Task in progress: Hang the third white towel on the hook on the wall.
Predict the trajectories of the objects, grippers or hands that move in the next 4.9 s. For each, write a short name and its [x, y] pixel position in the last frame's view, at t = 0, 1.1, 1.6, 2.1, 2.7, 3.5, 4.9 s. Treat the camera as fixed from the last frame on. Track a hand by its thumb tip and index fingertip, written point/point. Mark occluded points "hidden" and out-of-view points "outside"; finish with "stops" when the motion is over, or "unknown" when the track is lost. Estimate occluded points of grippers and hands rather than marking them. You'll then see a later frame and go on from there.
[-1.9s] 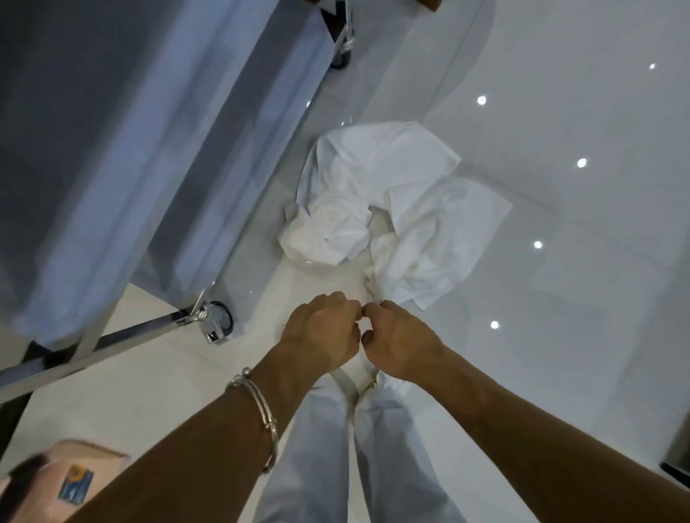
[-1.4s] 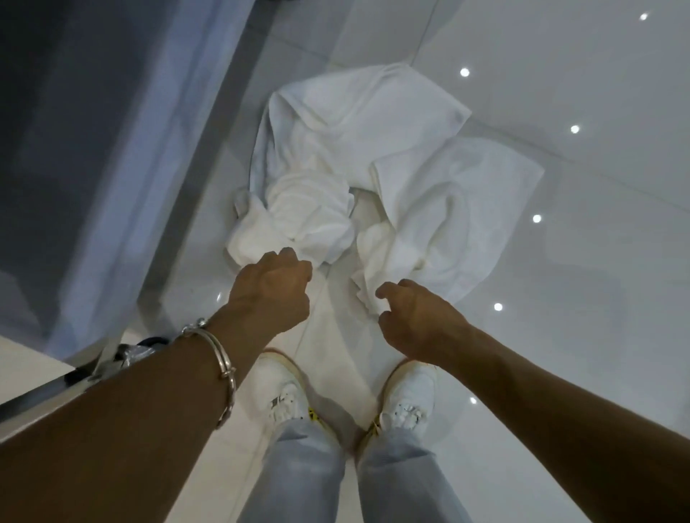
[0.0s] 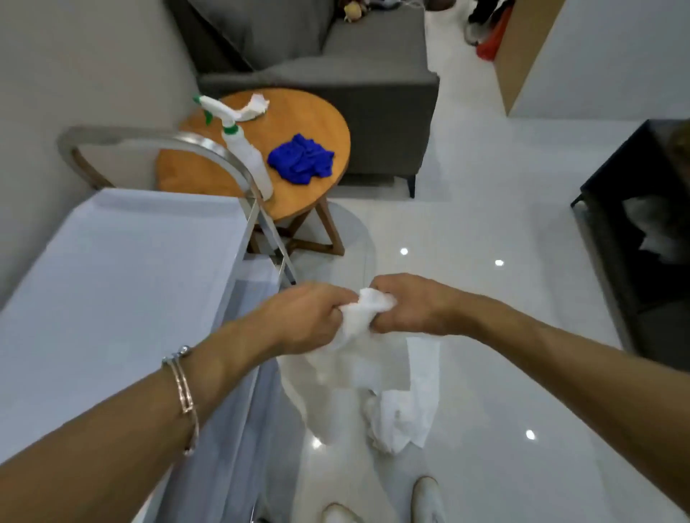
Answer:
white towel: [350, 354] [296, 163] [500, 175] [295, 271] hidden hidden hidden
left hand: [339, 305]/[358, 312] [194, 334]/[250, 348] [131, 102]/[168, 113] unknown

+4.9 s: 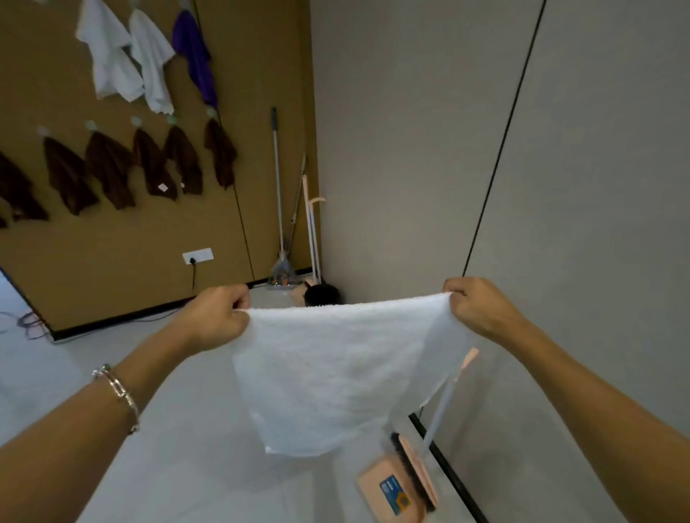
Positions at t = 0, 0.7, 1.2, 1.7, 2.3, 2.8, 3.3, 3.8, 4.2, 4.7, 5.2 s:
white towel: [340, 372] [222, 289] [207, 261] [197, 227] [172, 223] [126, 194] [91, 187] [81, 168] [94, 149] [90, 135] [63, 97]
left hand: [235, 315]/[241, 318] [179, 246]/[173, 256] [152, 225]/[158, 234] [154, 207]/[159, 213] [151, 193]/[148, 202] [108, 170]/[112, 176] [58, 158]/[63, 163] [55, 139]/[57, 144] [76, 128]/[74, 133] [60, 101]/[58, 108] [41, 65]/[40, 73]
right hand: [456, 296]/[452, 309] [302, 235]/[303, 242] [256, 221]/[252, 224] [221, 196]/[229, 201] [192, 191]/[196, 196] [147, 167]/[148, 171] [83, 153]/[100, 159] [69, 137]/[77, 143] [83, 124]/[90, 130] [78, 109]/[88, 112] [52, 66]/[60, 72]

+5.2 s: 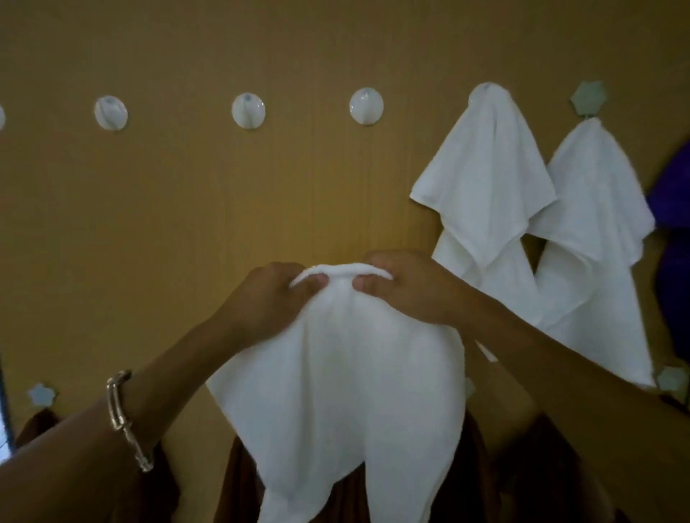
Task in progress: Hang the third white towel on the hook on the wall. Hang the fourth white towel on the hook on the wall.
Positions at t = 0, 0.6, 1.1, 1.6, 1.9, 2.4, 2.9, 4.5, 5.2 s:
white towel: [350, 383] [347, 232] [365, 185] [368, 189] [368, 191] [368, 196] [369, 197] [383, 217] [398, 272]
left hand: [324, 271]/[312, 301] [342, 127]/[323, 148] [357, 61]/[345, 65] [350, 91]/[358, 88] [355, 104]/[356, 89] [355, 78]/[360, 72] [360, 88]/[359, 83] [366, 264]/[365, 263] outside
right hand: [352, 275]/[364, 290] [366, 131]/[372, 150] [374, 69]/[382, 66] [374, 96]/[365, 90] [377, 103]/[374, 107] [378, 96]/[373, 94] [377, 96]/[371, 90] [376, 271]/[367, 258] outside

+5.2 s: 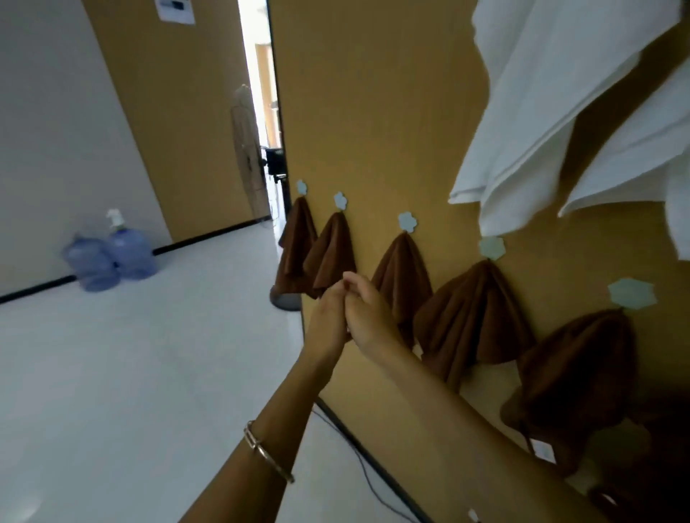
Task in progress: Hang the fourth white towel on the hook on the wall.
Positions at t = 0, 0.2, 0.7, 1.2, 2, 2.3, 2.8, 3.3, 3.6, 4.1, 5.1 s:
left hand: [341, 285]/[367, 286] [201, 356]/[219, 345] outside outside unknown
right hand: [342, 287]/[335, 267] [211, 354]/[206, 336] outside outside unknown

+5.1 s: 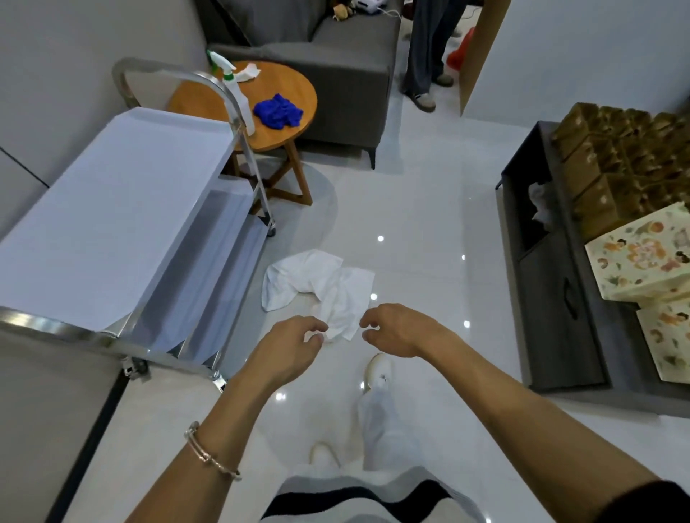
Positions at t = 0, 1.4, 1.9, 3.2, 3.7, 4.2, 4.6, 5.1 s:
white towel: [345, 302] [345, 302] [345, 302] [352, 268] [351, 161] [300, 40] outside [378, 25]
left hand: [321, 329]/[329, 321] [326, 274]/[328, 265] [324, 298]/[323, 291] [361, 233]/[355, 232] [328, 94]/[327, 87] outside outside outside
right hand: [365, 330]/[358, 321] [348, 283]/[346, 287] [346, 294]/[344, 296] [360, 245]/[363, 248] [380, 125]/[382, 124] outside outside outside

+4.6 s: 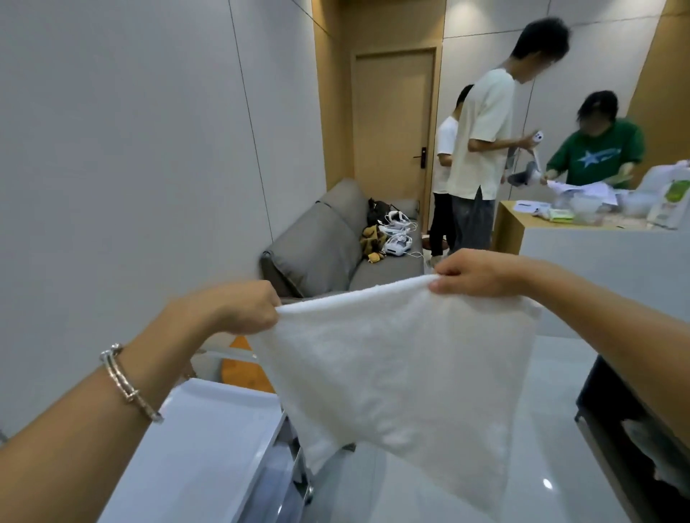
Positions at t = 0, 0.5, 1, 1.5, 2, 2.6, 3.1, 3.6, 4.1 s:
white towel: [404, 377] [484, 415] outside hidden hidden hidden hidden hidden hidden
left hand: [263, 313]/[260, 324] [391, 358]/[389, 369] outside unknown
right hand: [425, 283]/[451, 292] [470, 322]/[490, 329] [473, 431]/[474, 428] unknown

